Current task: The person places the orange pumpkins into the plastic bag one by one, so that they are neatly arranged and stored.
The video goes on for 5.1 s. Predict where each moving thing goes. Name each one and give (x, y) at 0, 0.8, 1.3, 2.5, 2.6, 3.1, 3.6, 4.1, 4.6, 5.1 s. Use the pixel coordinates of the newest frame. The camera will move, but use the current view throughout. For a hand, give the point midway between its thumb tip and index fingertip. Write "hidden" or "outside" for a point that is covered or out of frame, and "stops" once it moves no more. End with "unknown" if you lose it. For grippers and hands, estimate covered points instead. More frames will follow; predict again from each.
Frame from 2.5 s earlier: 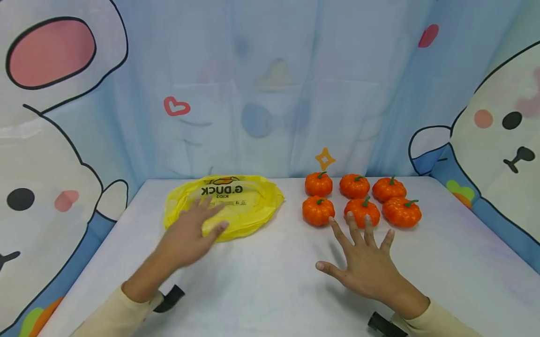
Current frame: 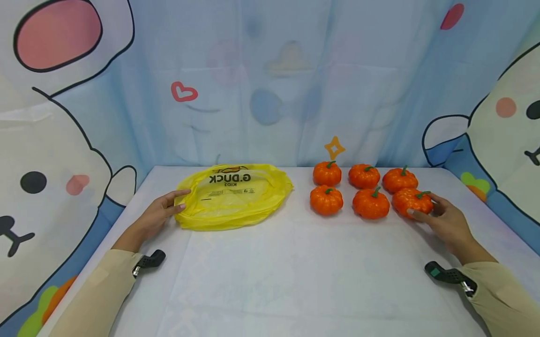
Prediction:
small orange pumpkin: (412, 203) (416, 196) (407, 192) (326, 190) (309, 187) (236, 183) (219, 185) (213, 185) stops
right hand: (433, 200) (435, 193) (426, 187) (344, 186) (328, 183) (255, 178) (238, 181) (233, 181) (231, 182) (245, 178)

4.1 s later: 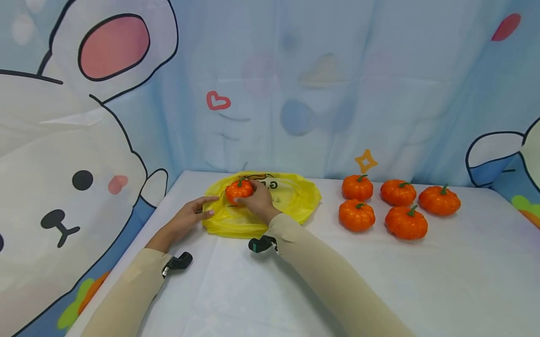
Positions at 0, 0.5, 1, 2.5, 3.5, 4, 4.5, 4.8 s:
small orange pumpkin: (440, 200) (440, 200) (440, 200) (440, 200) (440, 199) (437, 199) (443, 191) (437, 175)
right hand: (259, 189) (257, 190) (271, 186) (472, 189) (462, 197) (461, 197) (467, 189) (459, 174)

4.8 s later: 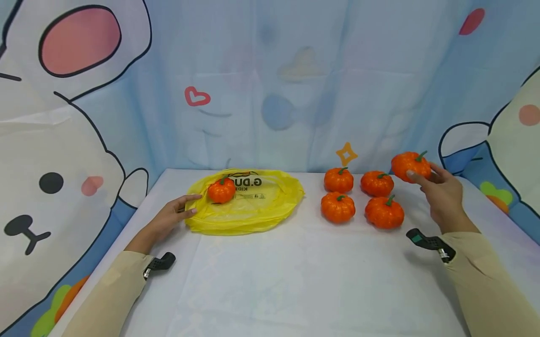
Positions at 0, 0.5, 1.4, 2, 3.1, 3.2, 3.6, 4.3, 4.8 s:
small orange pumpkin: (411, 167) (360, 153) (254, 184) (248, 187) stops
right hand: (432, 165) (381, 151) (274, 180) (269, 183) (292, 184) (304, 188) (404, 159) (403, 204) (401, 206)

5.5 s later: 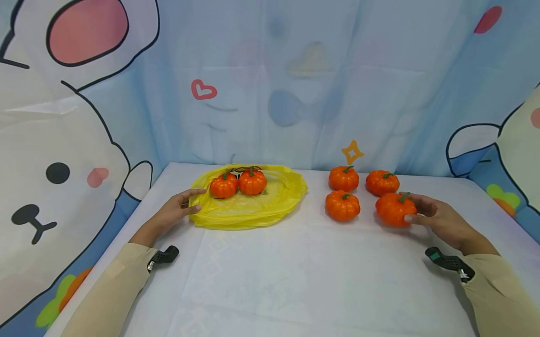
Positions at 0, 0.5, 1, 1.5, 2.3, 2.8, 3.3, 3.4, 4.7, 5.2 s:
small orange pumpkin: (396, 210) (383, 187) (340, 183) (288, 179) (280, 184) stops
right hand: (412, 203) (402, 181) (361, 179) (308, 174) (299, 178) (298, 180) (306, 177) (311, 178) (356, 201) (354, 199)

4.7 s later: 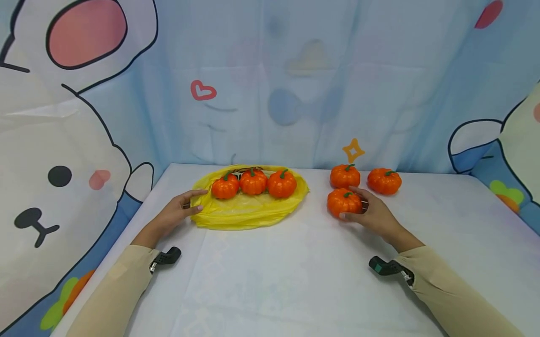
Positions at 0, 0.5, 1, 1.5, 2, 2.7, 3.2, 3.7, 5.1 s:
small orange pumpkin: (343, 203) (342, 199) (319, 198) (256, 193) (224, 200) (218, 205) stops
right hand: (357, 200) (356, 197) (332, 195) (272, 190) (239, 197) (235, 202) (262, 181) (346, 148) (360, 173)

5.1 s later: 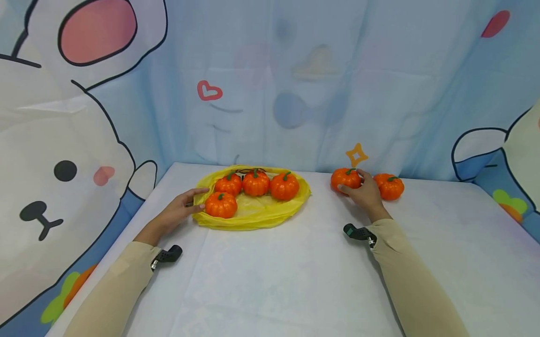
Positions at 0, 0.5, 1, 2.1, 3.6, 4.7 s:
small orange pumpkin: (345, 181) (344, 175) (310, 158) (252, 202) stops
right hand: (363, 177) (361, 172) (328, 157) (272, 198) (407, 177) (404, 177)

